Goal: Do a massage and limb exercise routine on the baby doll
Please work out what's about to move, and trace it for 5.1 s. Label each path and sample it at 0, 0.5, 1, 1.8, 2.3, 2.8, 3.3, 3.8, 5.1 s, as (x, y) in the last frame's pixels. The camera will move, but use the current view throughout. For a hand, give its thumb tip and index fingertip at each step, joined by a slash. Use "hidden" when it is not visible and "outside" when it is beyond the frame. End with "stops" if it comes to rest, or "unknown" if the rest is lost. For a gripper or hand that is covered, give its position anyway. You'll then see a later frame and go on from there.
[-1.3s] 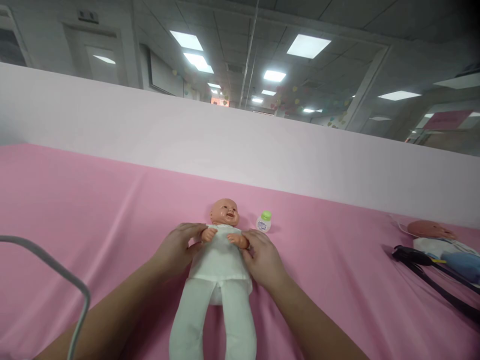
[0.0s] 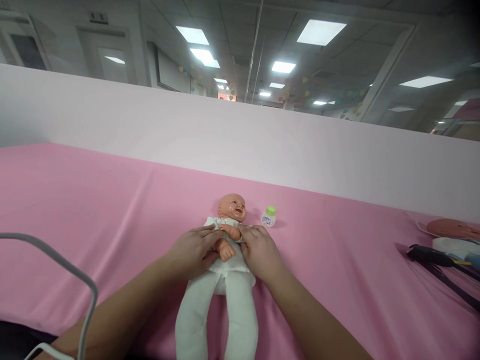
left hand: (215, 251)/(228, 238) (213, 255)/(227, 245) (188, 207)/(190, 211) (211, 244)/(222, 236) (205, 228)/(208, 218) (179, 216)/(178, 215) (185, 209)/(185, 210) (216, 247)/(223, 237) (175, 214)/(175, 216)
right hand: (246, 241)/(236, 227) (243, 245)/(238, 234) (277, 229)/(278, 225) (251, 254)/(235, 243) (254, 240)/(250, 227) (277, 230)/(277, 229) (274, 224)/(281, 215) (249, 254)/(238, 238) (276, 227)/(278, 226)

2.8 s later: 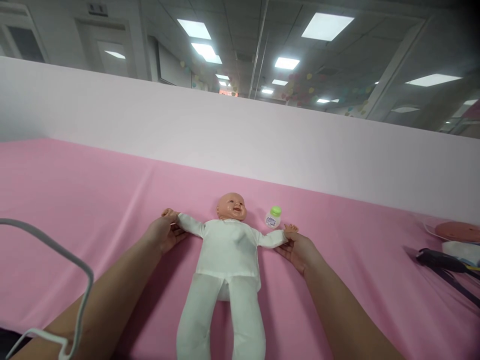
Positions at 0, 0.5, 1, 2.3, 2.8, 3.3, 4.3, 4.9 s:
left hand: (180, 216)/(179, 216) (186, 209)/(186, 210) (219, 250)/(226, 239) (176, 214)/(176, 216) (182, 210)/(180, 210) (218, 248)/(226, 235) unknown
right hand: (283, 232)/(282, 230) (280, 226)/(287, 217) (255, 258)/(243, 241) (282, 229)/(283, 227) (282, 224)/(292, 216) (253, 262)/(240, 250) (281, 225)/(278, 227) (270, 234)/(277, 217)

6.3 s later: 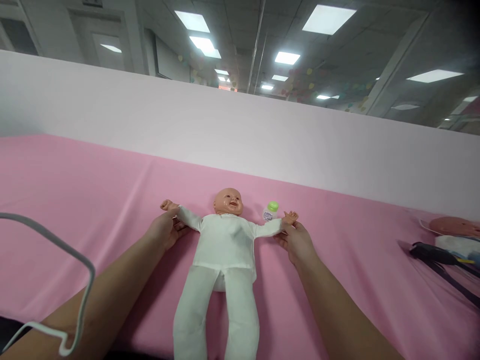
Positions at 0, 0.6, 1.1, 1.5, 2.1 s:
left hand: (183, 211)/(182, 210) (198, 215)/(197, 208) (210, 239)/(220, 229) (209, 234)/(214, 221) (173, 213)/(157, 203)
right hand: (280, 220)/(283, 217) (271, 223)/(277, 212) (250, 252)/(239, 238) (250, 248)/(241, 236) (278, 229)/(278, 225)

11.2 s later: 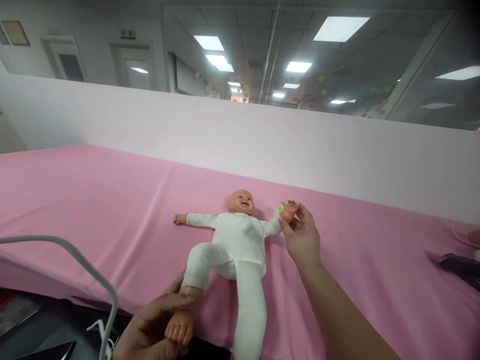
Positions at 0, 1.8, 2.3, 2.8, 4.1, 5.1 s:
left hand: (177, 335)/(187, 298) outside/(174, 342) (185, 348)/(196, 309) (229, 292)/(233, 269) outside/(175, 337) (227, 289)/(234, 270)
right hand: (281, 220)/(298, 205) (288, 230)/(290, 228) (285, 217)/(299, 206) (247, 239)/(235, 226) unknown

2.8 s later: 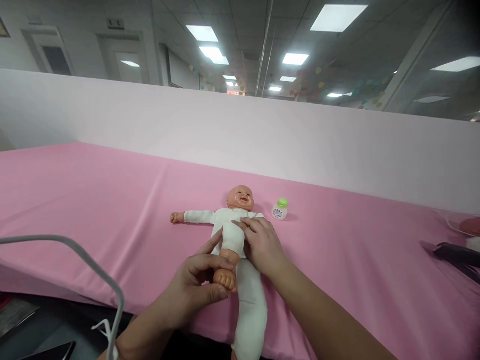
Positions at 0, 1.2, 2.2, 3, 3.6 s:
left hand: (229, 289)/(233, 266) outside/(175, 337) (227, 287)/(234, 268) outside/(176, 340) outside/(183, 339)

